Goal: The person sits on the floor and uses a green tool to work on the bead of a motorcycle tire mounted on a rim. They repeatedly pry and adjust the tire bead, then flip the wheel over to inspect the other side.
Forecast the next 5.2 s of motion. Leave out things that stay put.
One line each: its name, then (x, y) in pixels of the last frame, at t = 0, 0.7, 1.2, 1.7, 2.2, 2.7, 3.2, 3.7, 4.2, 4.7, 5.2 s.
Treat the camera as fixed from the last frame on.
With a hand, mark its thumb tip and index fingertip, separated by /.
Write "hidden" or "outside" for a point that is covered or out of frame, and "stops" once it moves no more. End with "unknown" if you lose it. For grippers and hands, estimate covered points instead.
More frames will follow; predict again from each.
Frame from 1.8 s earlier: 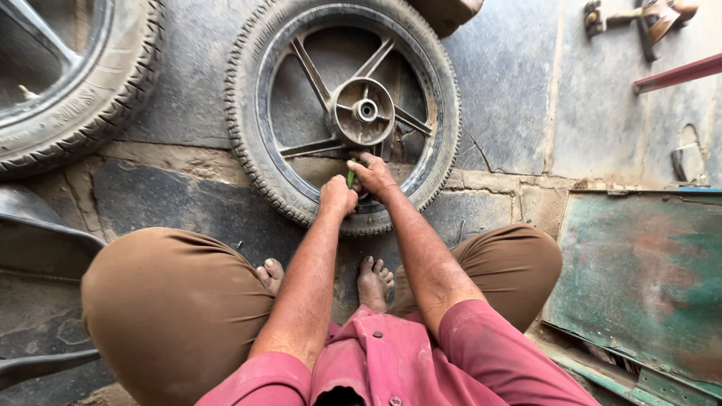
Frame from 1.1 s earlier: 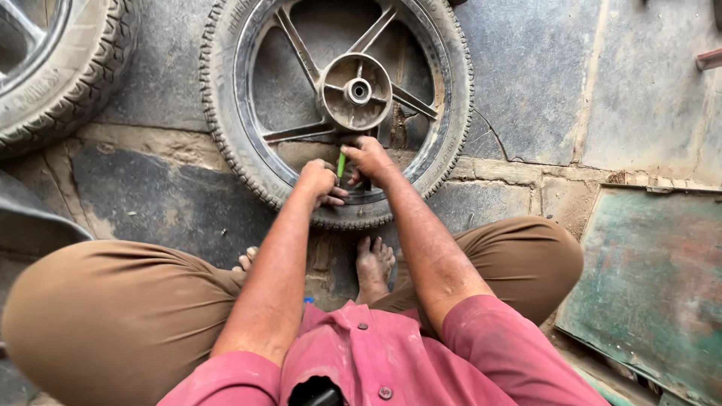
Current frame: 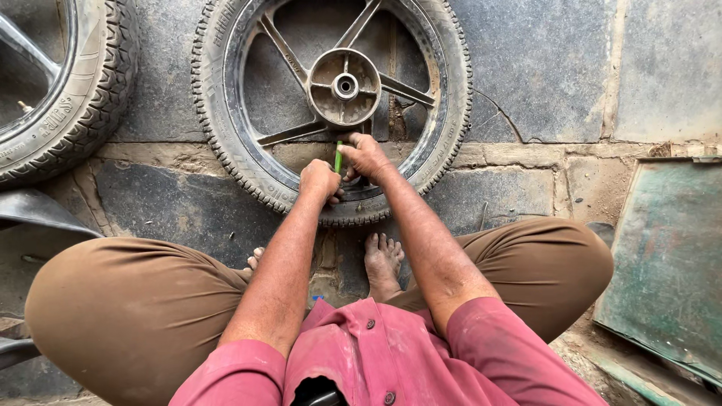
right hand: (338, 147)/(338, 146) (332, 150)/(341, 143) (331, 148)/(344, 144) (335, 150)/(339, 145) (330, 151)/(343, 144) (333, 151)/(345, 148) (337, 150)/(339, 145) (333, 153)/(344, 149) (323, 148)/(338, 135) (334, 150)/(338, 147) (335, 149)/(341, 146)

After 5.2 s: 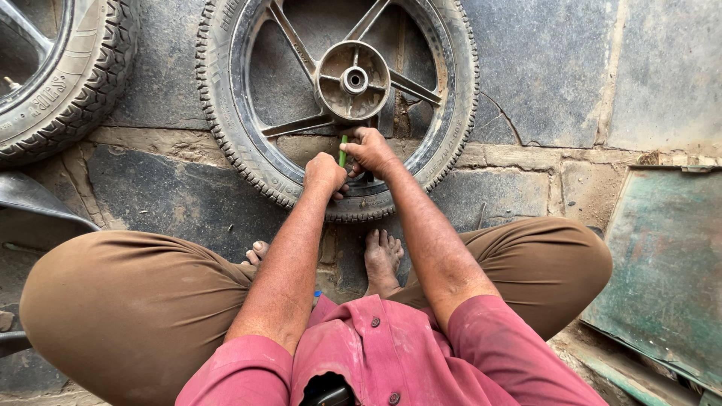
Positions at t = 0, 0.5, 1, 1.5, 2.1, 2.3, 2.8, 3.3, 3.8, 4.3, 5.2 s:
left hand: (341, 174)/(340, 179) (344, 171)/(342, 175) (343, 171)/(342, 175) (343, 173)/(343, 177) (343, 173)/(342, 176) (343, 173)/(342, 177) (348, 167)/(346, 164) (341, 168)/(339, 166) stops

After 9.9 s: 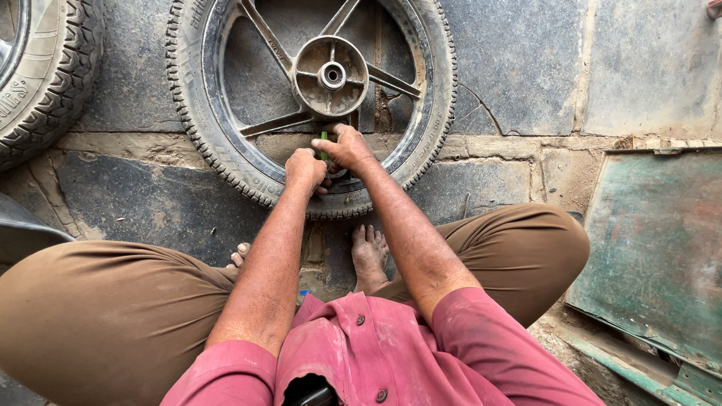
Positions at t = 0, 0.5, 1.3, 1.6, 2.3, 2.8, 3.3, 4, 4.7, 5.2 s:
left hand: (321, 165)/(321, 159) (321, 165)/(324, 163) (324, 164)/(326, 162) (326, 163)/(323, 155) (323, 165)/(326, 162) (325, 165)/(324, 166) (330, 165)/(322, 166) (325, 165)/(325, 165) (327, 167)/(324, 169) (327, 169)/(324, 173)

